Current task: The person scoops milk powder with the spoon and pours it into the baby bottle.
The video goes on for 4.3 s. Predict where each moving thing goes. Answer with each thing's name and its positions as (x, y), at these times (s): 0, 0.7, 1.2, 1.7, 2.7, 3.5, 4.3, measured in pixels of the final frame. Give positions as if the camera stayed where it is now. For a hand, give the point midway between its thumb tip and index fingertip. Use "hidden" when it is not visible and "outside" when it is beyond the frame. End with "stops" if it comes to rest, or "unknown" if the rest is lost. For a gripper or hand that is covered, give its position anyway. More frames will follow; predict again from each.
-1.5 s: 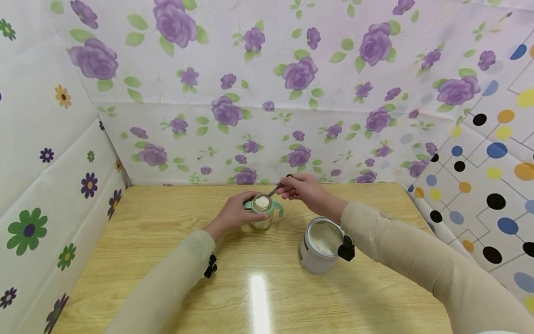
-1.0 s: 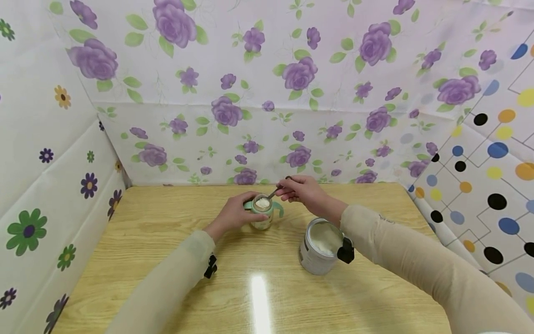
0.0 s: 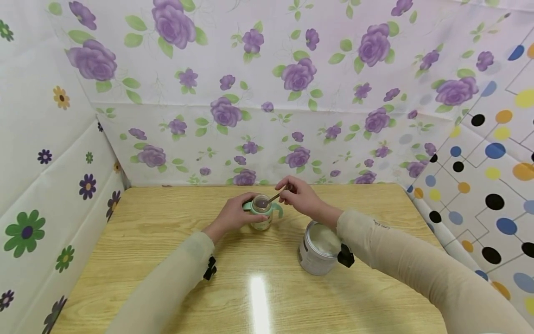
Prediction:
dark brown spoon: (274, 197) (273, 197) (278, 186) (309, 185) (341, 231) (336, 233) (335, 234)
left hand: (263, 206) (263, 206) (263, 206) (263, 206) (263, 207) (266, 196) (308, 228)
right hand: (276, 189) (276, 189) (282, 179) (315, 177) (346, 222) (340, 225) (337, 227)

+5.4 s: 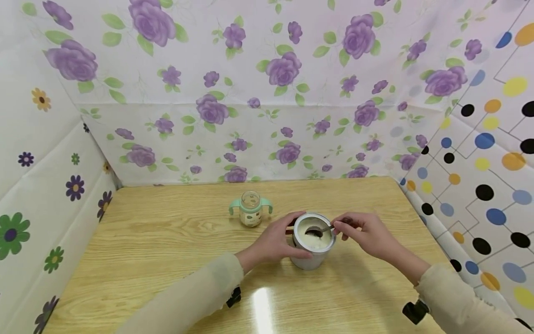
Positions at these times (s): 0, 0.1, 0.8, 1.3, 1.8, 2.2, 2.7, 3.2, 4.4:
right hand: (329, 223) (329, 226) (329, 227) (337, 223) stops

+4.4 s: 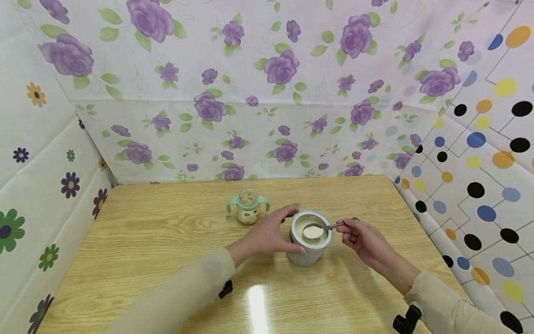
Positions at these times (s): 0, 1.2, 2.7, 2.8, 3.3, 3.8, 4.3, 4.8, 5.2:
dark brown spoon: (331, 226) (331, 226) (334, 212) (332, 206) (295, 183) (269, 178) (262, 183) (259, 185) (258, 186)
left hand: (298, 224) (247, 194) (249, 200) stops
right hand: (336, 220) (336, 220) (342, 205) (340, 199) (304, 175) (276, 170) (267, 172) (260, 174) (258, 178)

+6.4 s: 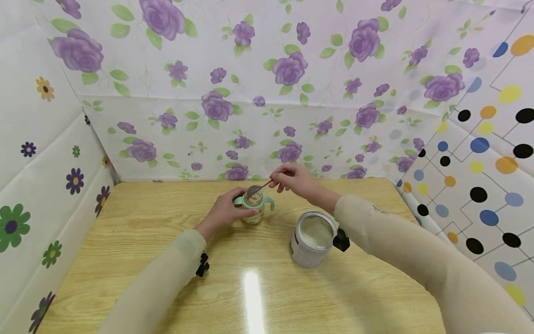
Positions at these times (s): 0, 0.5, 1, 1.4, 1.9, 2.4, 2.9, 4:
dark brown spoon: (265, 185) (301, 175) (331, 204) (329, 222) (330, 222) (333, 218) (332, 218) (327, 233)
left hand: (254, 201) (253, 201) (254, 201) (253, 201) (255, 189) (282, 199) (301, 223) (309, 229)
right hand: (269, 176) (309, 168) (338, 196) (333, 212) (334, 212) (336, 209) (333, 212) (330, 222)

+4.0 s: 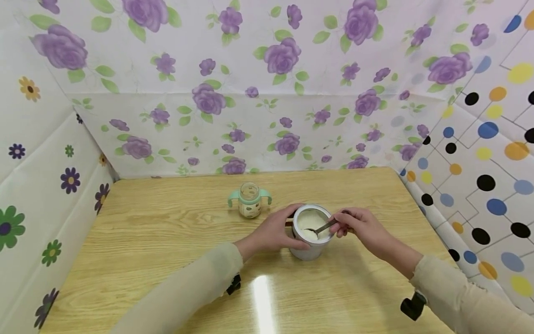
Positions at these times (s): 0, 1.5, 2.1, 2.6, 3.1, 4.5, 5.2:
left hand: (306, 223) (306, 224) (306, 224) (306, 224) (306, 224) (293, 214) (257, 190)

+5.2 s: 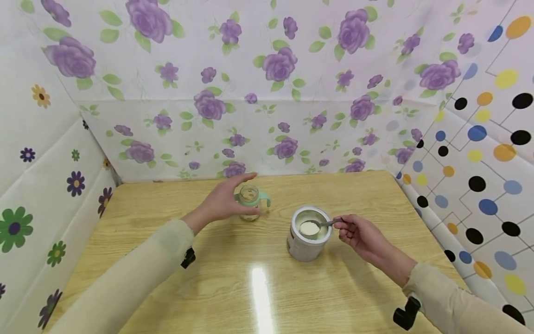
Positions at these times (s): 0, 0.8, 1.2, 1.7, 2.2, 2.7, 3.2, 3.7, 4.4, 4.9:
dark brown spoon: (327, 224) (327, 223) (328, 220) (314, 190) (277, 176) (265, 179) (260, 181) (260, 183) stops
right hand: (334, 216) (332, 216) (335, 213) (324, 183) (286, 168) (272, 169) (264, 170) (260, 173) (258, 176) (257, 178)

